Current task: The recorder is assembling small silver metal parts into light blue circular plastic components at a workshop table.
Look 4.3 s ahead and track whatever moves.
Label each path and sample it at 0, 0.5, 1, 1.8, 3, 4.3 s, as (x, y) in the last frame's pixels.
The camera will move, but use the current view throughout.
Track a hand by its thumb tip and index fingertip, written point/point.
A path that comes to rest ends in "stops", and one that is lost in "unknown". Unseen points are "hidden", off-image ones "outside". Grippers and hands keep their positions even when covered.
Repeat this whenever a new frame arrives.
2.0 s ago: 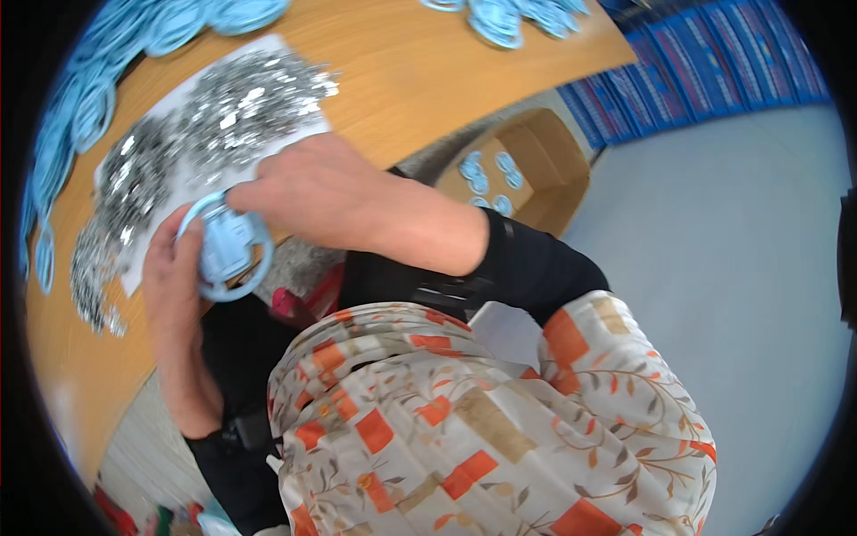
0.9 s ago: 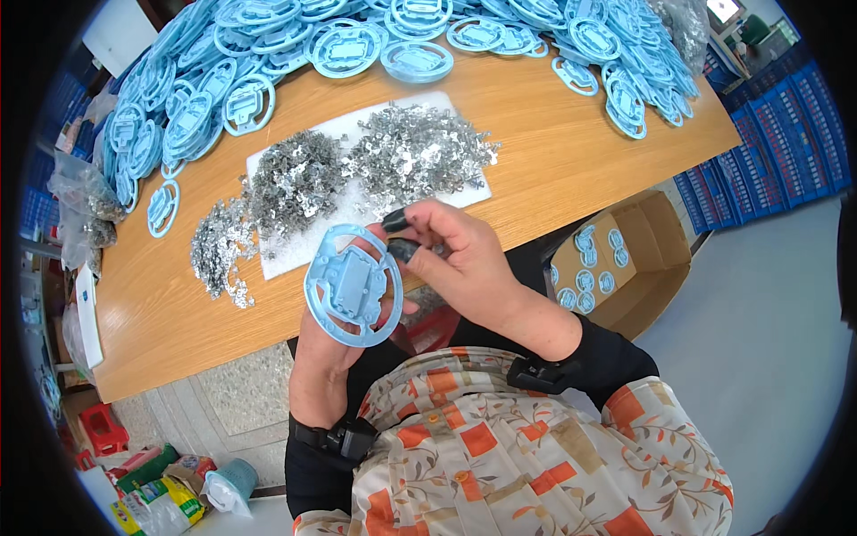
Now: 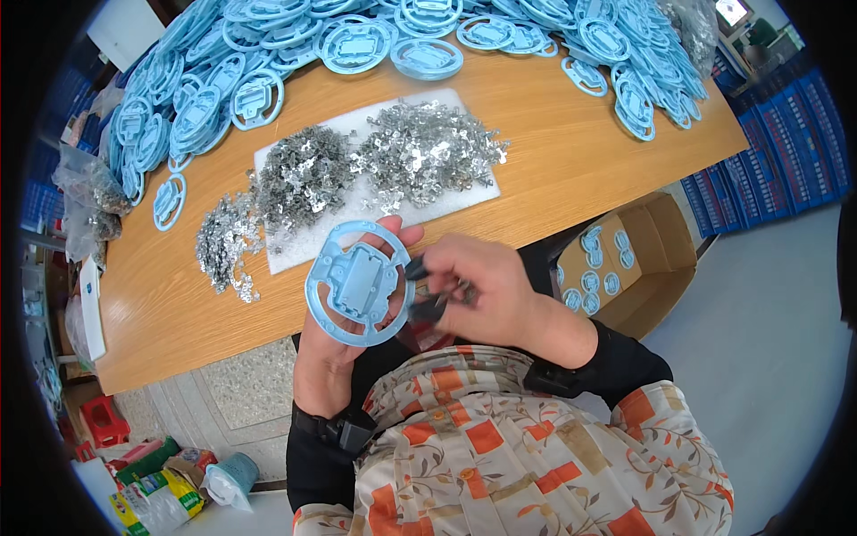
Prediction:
light blue circular plastic component: (359, 283) (364, 238) (392, 252) (362, 322) (342, 335) (346, 293)
small thin screwdriver: (462, 288) (458, 241) (455, 202) (368, 218) (270, 252) (371, 203)
left hand: (349, 249)/(390, 220) (325, 235)/(326, 203) (341, 243)/(351, 226) (342, 301)/(344, 278) (321, 305)/(329, 293) (319, 259)/(329, 245)
right hand: (428, 317)/(429, 276) (488, 197)/(481, 180) (434, 231)/(424, 205) (359, 237)/(346, 216) (290, 250)/(275, 237) (364, 251)/(367, 235)

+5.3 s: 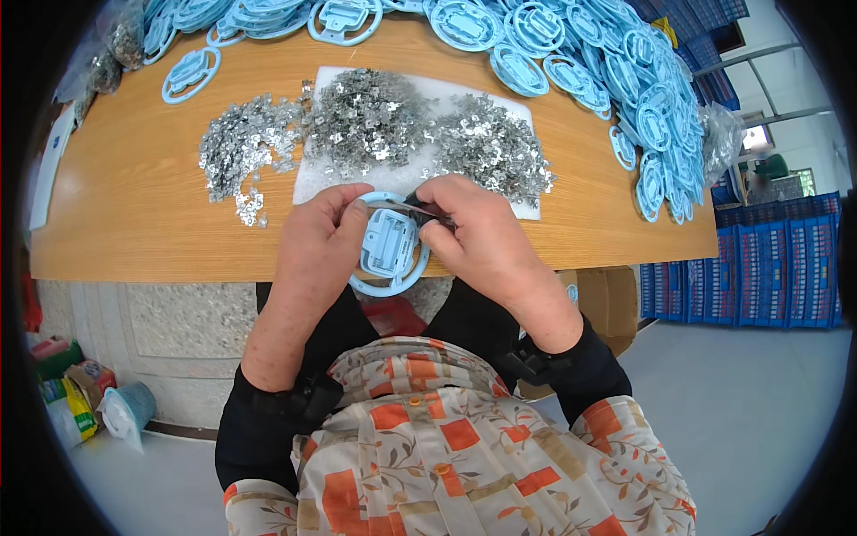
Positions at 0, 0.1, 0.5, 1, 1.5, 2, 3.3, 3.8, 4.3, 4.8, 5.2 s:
light blue circular plastic component: (387, 244) (385, 245) (394, 263) (419, 286) (370, 262) (356, 269) (318, 325) (347, 287) (382, 288) (379, 279) (382, 275)
small thin screwdriver: (415, 210) (399, 207) (448, 215) (453, 228) (445, 223) (437, 217) hidden (392, 235) (430, 258) (398, 239) (415, 252)
left hand: (363, 203)/(369, 197) (360, 204)/(367, 197) (361, 221)/(376, 203) (402, 276)/(414, 228) (379, 235)/(401, 221) (358, 248)/(400, 231) (284, 291)/(305, 272) (304, 250)/(326, 228) (352, 244)/(371, 227) (347, 239)/(374, 227) (352, 236)/(372, 226)
right hand: (426, 228)/(422, 204) (421, 227)/(418, 203) (427, 235)/(411, 234) (437, 256)/(421, 257) (430, 229)/(424, 207) (415, 246)/(408, 229) (298, 208)/(293, 199) (374, 265)/(373, 253) (400, 265)/(395, 245) (394, 249)/(391, 230) (423, 268)/(413, 241)

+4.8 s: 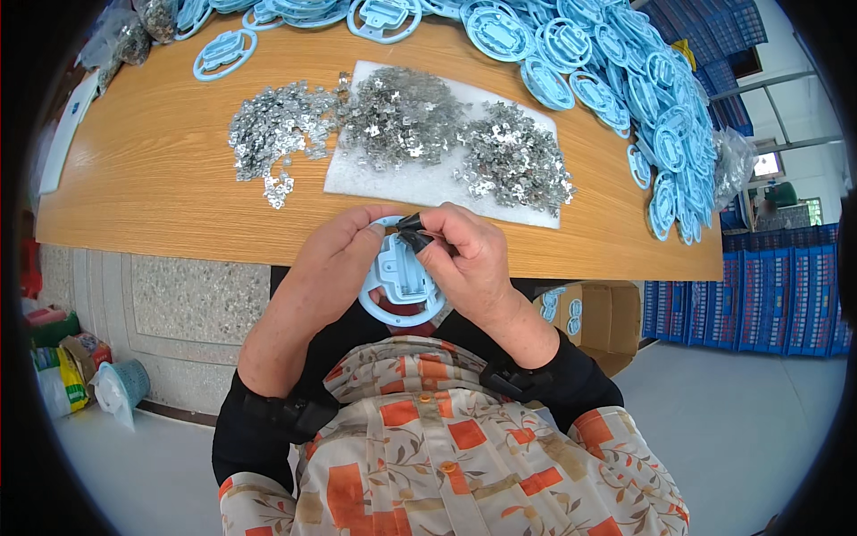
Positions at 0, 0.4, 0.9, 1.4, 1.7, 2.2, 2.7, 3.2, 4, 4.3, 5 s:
light blue circular plastic component: (403, 272) (406, 269) (406, 270) (405, 269) (405, 272) (408, 272) (408, 276) (426, 283) (448, 295) (394, 274) (397, 264)
small thin screwdriver: (426, 234) (442, 249) (439, 247) (420, 261) (408, 270) (425, 257) (443, 243) (463, 229) (472, 231) (485, 250) (479, 233)
left hand: (376, 230)/(401, 222) (380, 227)/(399, 220) (382, 228)/(400, 220) (382, 227)/(399, 218) (383, 230)/(399, 217) (381, 233)/(398, 225) (382, 230)/(400, 225) (390, 233)/(416, 222) (413, 277)/(441, 236) (417, 261)/(436, 224) (395, 240)/(441, 232)
right hand: (421, 244)/(420, 225) (448, 265)/(441, 237) (455, 266)/(436, 234) (457, 274)/(434, 245) (443, 284)/(414, 252) (461, 274)/(440, 248) (462, 266)/(455, 258) (469, 261)/(459, 228) (468, 262)/(444, 239) (461, 261)/(459, 229) (452, 262)/(446, 234)

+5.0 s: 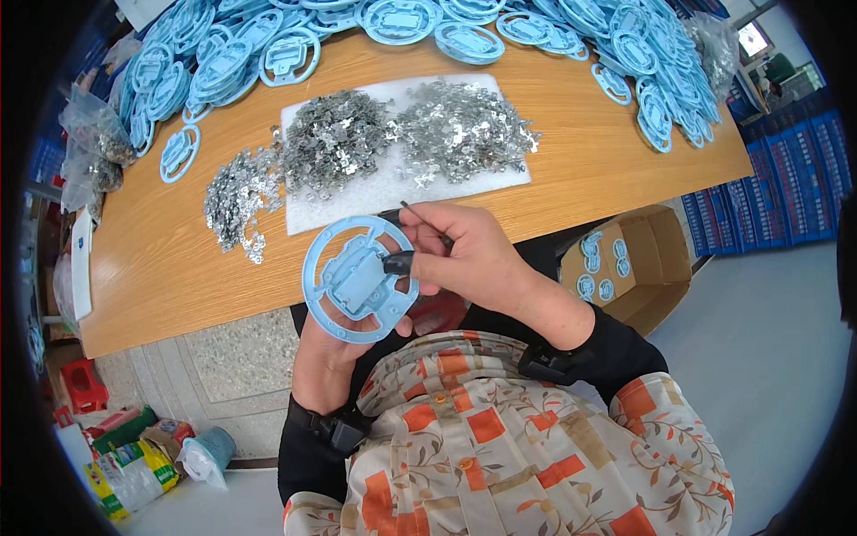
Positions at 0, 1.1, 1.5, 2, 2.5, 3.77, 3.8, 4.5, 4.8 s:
small thin screwdriver: (424, 222) (561, 133) (591, 115) (582, 138) stops
left hand: (347, 259)/(395, 234) (432, 308)/(435, 302) (420, 326)/(420, 328) (431, 277)/(430, 279) (413, 310)/(417, 302) (631, 448)/(610, 454) (631, 449)/(609, 455) (653, 427)/(623, 439) (654, 440)/(626, 450)
right hand: (409, 259)/(399, 234) (652, 268)/(647, 263) (594, 134)/(593, 125) (626, 110)/(627, 94) (790, 183)/(783, 179) (746, 192)/(741, 188) (745, 192)/(741, 188) (718, 209)/(711, 208) (713, 220)/(707, 215)

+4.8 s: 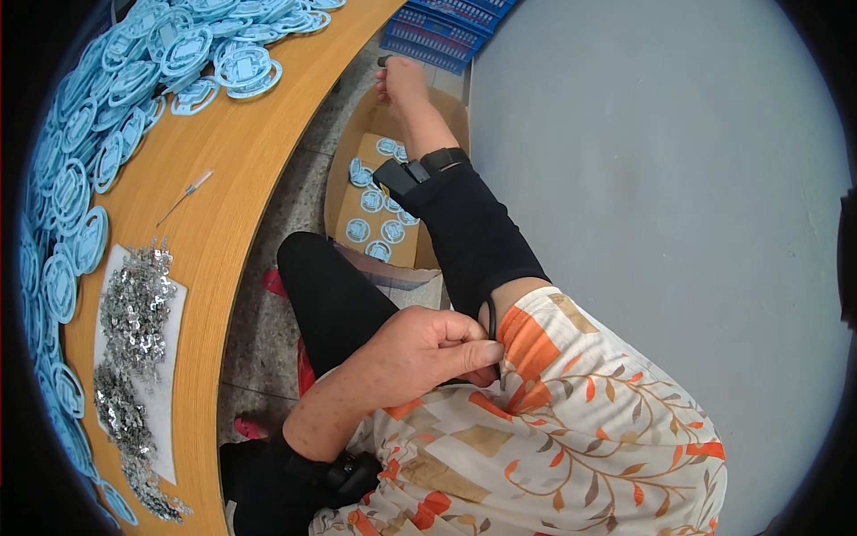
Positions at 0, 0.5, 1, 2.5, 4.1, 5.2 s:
light blue circular plastic component: (90, 239) (90, 239) (90, 239) (90, 239) (101, 239) (224, 426)
left hand: (497, 346)/(489, 369) (470, 326)/(468, 352) (459, 297)/(457, 320) (334, 368)/(337, 367) (194, 460)/(209, 474) (193, 443)/(189, 417)
right hand: (386, 62)/(378, 65) (386, 70)/(378, 71) (377, 81)/(370, 86) (271, 168)/(264, 154) (114, 217)/(96, 221) (232, 386)/(229, 397)

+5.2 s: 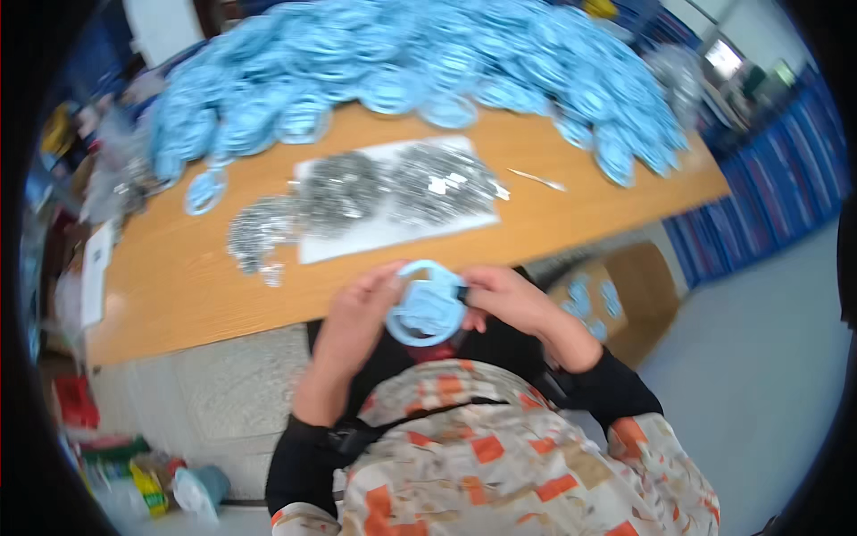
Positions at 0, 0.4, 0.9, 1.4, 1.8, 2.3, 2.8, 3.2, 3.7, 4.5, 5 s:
light blue circular plastic component: (426, 303) (403, 267) (393, 281) (392, 270) (398, 272) (399, 271) (397, 273) (406, 272) (399, 275) stops
small silver metal part: hidden hidden hidden hidden hidden hidden (515, 204) (427, 230) (402, 239) (409, 248) hidden
left hand: (398, 278)/(412, 268) (391, 241)/(405, 236) (397, 249)/(409, 249) (364, 252)/(374, 253) (365, 250)/(378, 253) (364, 248)/(377, 252) (366, 247)/(377, 245) (397, 250)/(403, 245) (399, 251)/(398, 254) (395, 251)/(400, 250) (376, 245)/(387, 241)
right hand: (466, 298)/(449, 298) (466, 264)/(454, 262) (469, 230)/(460, 225) (519, 218)/(517, 202) (522, 218)/(522, 203) (517, 211)/(514, 190) (521, 212)/(522, 197) (440, 238)/(433, 211) (422, 235)/(413, 221) (431, 256)/(427, 242) (420, 265)/(420, 248)

